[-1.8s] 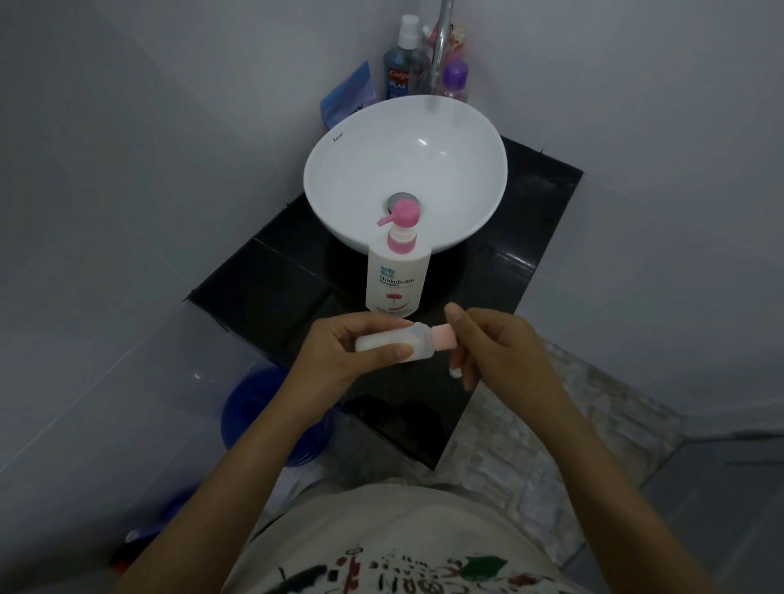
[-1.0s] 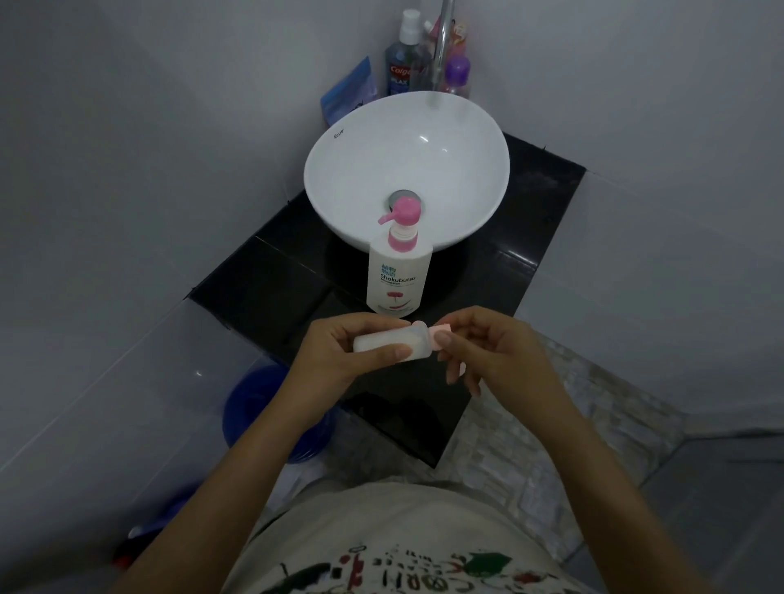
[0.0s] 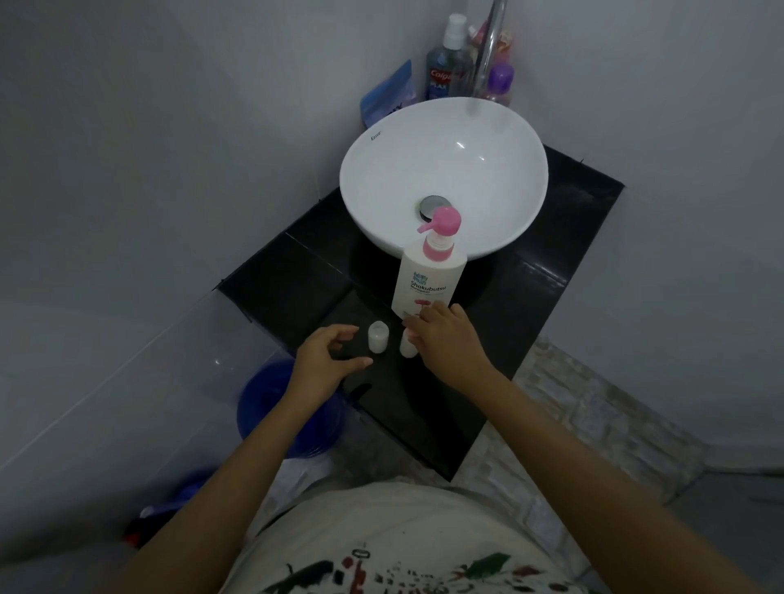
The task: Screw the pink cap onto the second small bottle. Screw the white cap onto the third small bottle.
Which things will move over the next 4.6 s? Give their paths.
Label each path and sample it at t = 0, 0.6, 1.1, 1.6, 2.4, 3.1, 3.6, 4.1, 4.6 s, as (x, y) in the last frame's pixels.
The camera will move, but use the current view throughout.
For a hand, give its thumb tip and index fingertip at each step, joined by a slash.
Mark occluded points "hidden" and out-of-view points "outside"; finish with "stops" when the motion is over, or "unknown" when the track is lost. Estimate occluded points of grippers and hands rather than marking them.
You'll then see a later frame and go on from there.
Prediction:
small translucent bottle for white cap: (377, 338) (376, 335) (377, 335) (412, 352) (424, 360) (423, 359) (425, 364) (412, 366) (396, 362)
white screw cap: (484, 385) (484, 385) (479, 378) (473, 336) (483, 364) (478, 357) (475, 364) (462, 355) (413, 343)
left hand: (370, 360)/(359, 327) (379, 346)/(374, 328) (373, 342)/(371, 318) (408, 358)/(419, 335) (420, 364)/(430, 338) (420, 362)/(431, 336) (422, 367)/(432, 341) (409, 377)/(418, 346) (404, 382)/(402, 352)
right hand: (416, 335)/(409, 316) (477, 348)/(485, 337) (475, 377)/(483, 380) (470, 344)/(460, 318) (478, 338)/(473, 366) (472, 350)/(467, 350) (465, 348)/(466, 351) (455, 350)/(451, 352) (424, 371)/(435, 355)

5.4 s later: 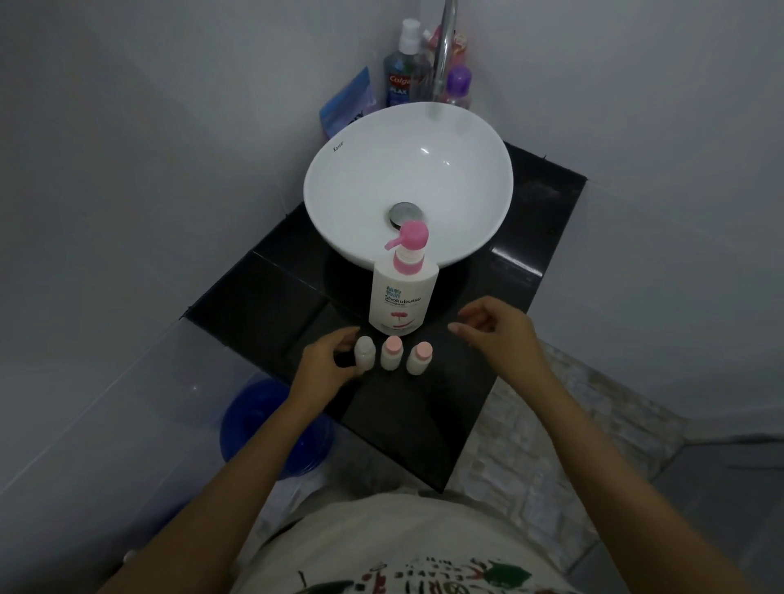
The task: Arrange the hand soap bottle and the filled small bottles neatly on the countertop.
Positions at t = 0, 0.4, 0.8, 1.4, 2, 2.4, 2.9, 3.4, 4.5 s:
white soap bottle with pink pump: (403, 290) (402, 290) (390, 290) (227, 250) (199, 243) stops
small translucent bottle for pink cap: (391, 355) (391, 355) (391, 355) (391, 355) (391, 355) (391, 355) (391, 355) (389, 355) (249, 288)
pink screw cap: (393, 344) (393, 344) (393, 344) (393, 344) (393, 344) (393, 344) (393, 344) (393, 346) (242, 275)
small translucent bottle for white cap: (365, 355) (365, 355) (365, 355) (365, 355) (365, 355) (365, 355) (365, 355) (363, 355) (231, 303)
white screw cap: (365, 344) (365, 345) (365, 345) (365, 345) (365, 345) (365, 345) (365, 345) (363, 347) (223, 293)
left hand: (358, 374)/(356, 330) (382, 316)/(377, 277) (377, 309)/(373, 282) (231, 272)/(209, 257) (204, 262)/(180, 254) (193, 286)/(173, 276) (368, 370)/(361, 327) (369, 364)/(366, 345) (239, 305)/(228, 299)
right hand: (450, 325)/(458, 314) (417, 315)/(419, 286) (408, 308)/(409, 288) (258, 258)/(241, 237) (230, 249)/(215, 228) (242, 248)/(242, 223) (384, 350)/(392, 327) (386, 357)/(397, 346) (248, 287)/(253, 281)

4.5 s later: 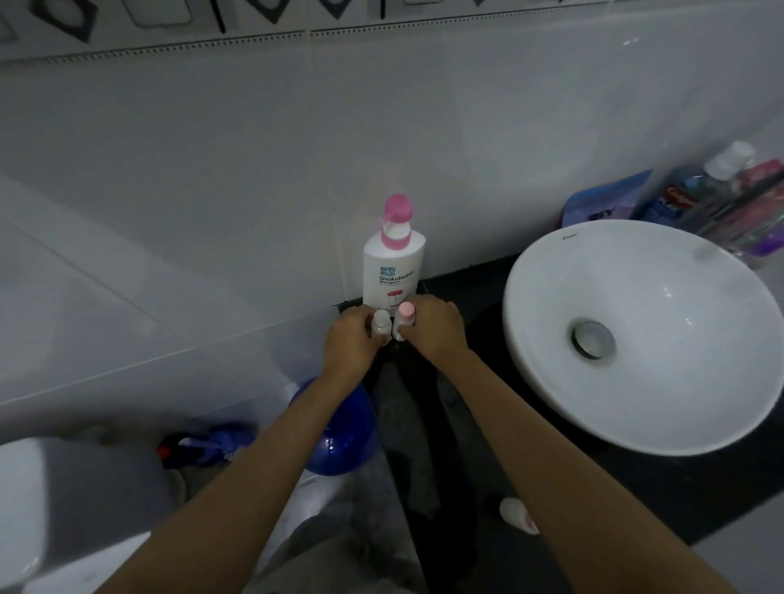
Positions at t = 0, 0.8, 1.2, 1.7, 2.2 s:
small bottle with pink cap: (518, 514) (518, 514) (518, 514) (516, 496) (434, 320)
left hand: (386, 334)/(380, 322) (389, 389)/(384, 374) (421, 455)/(412, 436) (412, 465)/(415, 435) (411, 466)/(418, 432)
right hand: (403, 323)/(410, 319) (448, 364)/(458, 338) (515, 496)/(553, 466) (510, 498)/(524, 492) (433, 321)/(443, 315)

